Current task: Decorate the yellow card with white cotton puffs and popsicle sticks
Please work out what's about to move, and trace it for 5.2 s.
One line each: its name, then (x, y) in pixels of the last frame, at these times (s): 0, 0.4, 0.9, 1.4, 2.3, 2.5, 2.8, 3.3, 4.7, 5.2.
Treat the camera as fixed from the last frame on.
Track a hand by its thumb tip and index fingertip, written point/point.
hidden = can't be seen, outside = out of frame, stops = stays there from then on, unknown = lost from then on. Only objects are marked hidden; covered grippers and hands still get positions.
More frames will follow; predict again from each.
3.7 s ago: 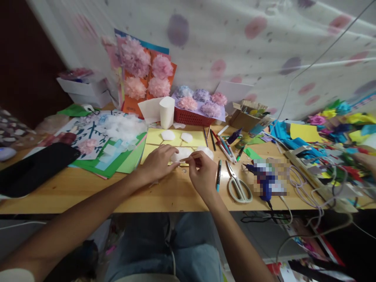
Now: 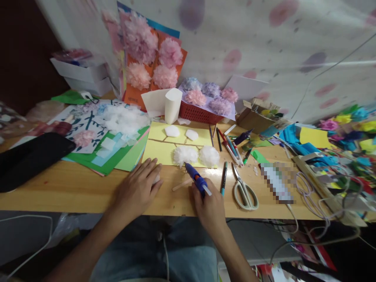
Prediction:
left hand: (161, 181)/(161, 167) (161, 181)/(162, 166) (161, 181)/(162, 166) (161, 181)/(162, 166) (161, 181)/(162, 166) (161, 181)/(162, 166) (161, 181)/(162, 166) (161, 181)/(162, 166) (190, 197)/(192, 181) (211, 195)/(211, 195)

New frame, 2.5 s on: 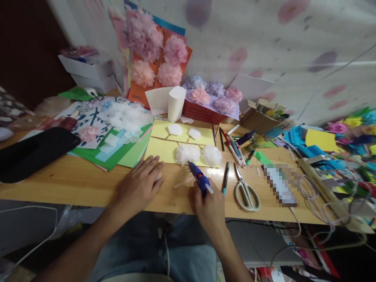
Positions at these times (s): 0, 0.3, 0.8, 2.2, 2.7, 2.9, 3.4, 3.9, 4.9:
left hand: (162, 178)/(164, 164) (163, 178)/(163, 163) (163, 178)/(164, 164) (191, 194)/(194, 179) (212, 193)/(212, 193) (213, 192)/(212, 192) (213, 193)/(213, 197) (216, 193)/(214, 197) (209, 193)/(208, 196)

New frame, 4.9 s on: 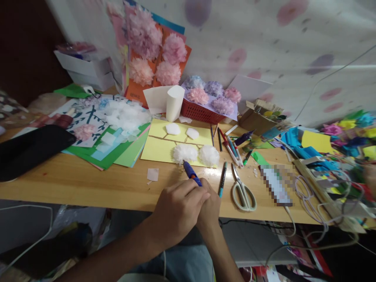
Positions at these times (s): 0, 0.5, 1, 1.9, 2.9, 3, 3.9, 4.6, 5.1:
blue hot glue gun: (193, 174) (195, 175) (195, 175) (196, 175) (236, 191) (243, 195) (274, 185) stops
left hand: (206, 193)/(205, 196) (209, 194)/(208, 200) (210, 193)/(208, 199) (209, 194)/(208, 199) (209, 205)/(218, 191) (177, 185)/(178, 192) (99, 159)/(103, 158) (104, 137)/(106, 140) (212, 178)/(202, 176)

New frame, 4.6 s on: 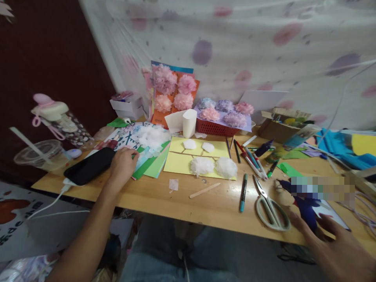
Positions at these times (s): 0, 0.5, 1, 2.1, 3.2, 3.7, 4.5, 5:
left hand: (137, 155)/(138, 157) (224, 186)/(216, 185) (218, 186)/(218, 187) (219, 188)/(214, 179) (220, 190)/(216, 188) (217, 186)/(214, 184) (200, 175)/(200, 178) (201, 172)/(199, 175)
right hand: (293, 215)/(305, 219) (224, 182)/(221, 175) (222, 191)/(215, 188) (219, 186)/(217, 187) (223, 194)/(219, 192) (222, 191)/(224, 190) (195, 213)/(202, 197) (183, 226)/(192, 202)

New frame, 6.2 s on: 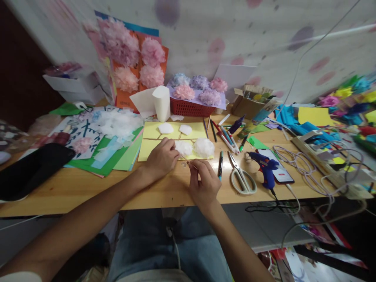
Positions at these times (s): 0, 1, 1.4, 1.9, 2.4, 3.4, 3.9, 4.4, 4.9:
wooden popsicle stick: (189, 162) (186, 158) (198, 169) (196, 180) stops
small white tissue piece: hidden hidden hidden hidden hidden hidden hidden (117, 142) (178, 175)
left hand: (179, 155)/(176, 160) (175, 155)/(175, 158) (163, 148)/(164, 150) (130, 173)/(129, 175) (126, 177)/(124, 180) (122, 177)/(121, 190) (99, 149)/(103, 145) (120, 143)/(121, 144) (181, 172)/(177, 175)
right hand: (193, 166)/(186, 165) (194, 161)/(190, 162) (200, 179)/(195, 175) (200, 186)/(198, 179) (325, 210)/(317, 203) unknown

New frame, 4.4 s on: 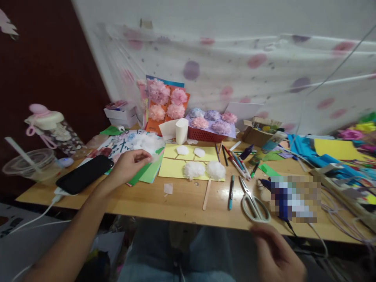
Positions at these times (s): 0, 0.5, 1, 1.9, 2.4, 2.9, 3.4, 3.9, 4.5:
small white tissue piece: (149, 158) (194, 189) (200, 194) (195, 188) (198, 186) (198, 190) (198, 194) (195, 181) (192, 176)
left hand: (152, 159)/(151, 160) (197, 187)/(193, 189) (198, 192)/(201, 194) (197, 189)/(194, 187) (200, 190)/(197, 183) (195, 205)/(198, 195) (201, 198)/(197, 200) (195, 182)/(195, 184) (191, 176)/(191, 180)
right hand: (255, 237)/(254, 233) (198, 181)/(193, 182) (201, 189)/(198, 187) (199, 192)/(197, 191) (204, 201)/(197, 188) (197, 206)/(194, 208) (198, 196)/(197, 199) (200, 208)/(202, 194) (215, 208)/(212, 200)

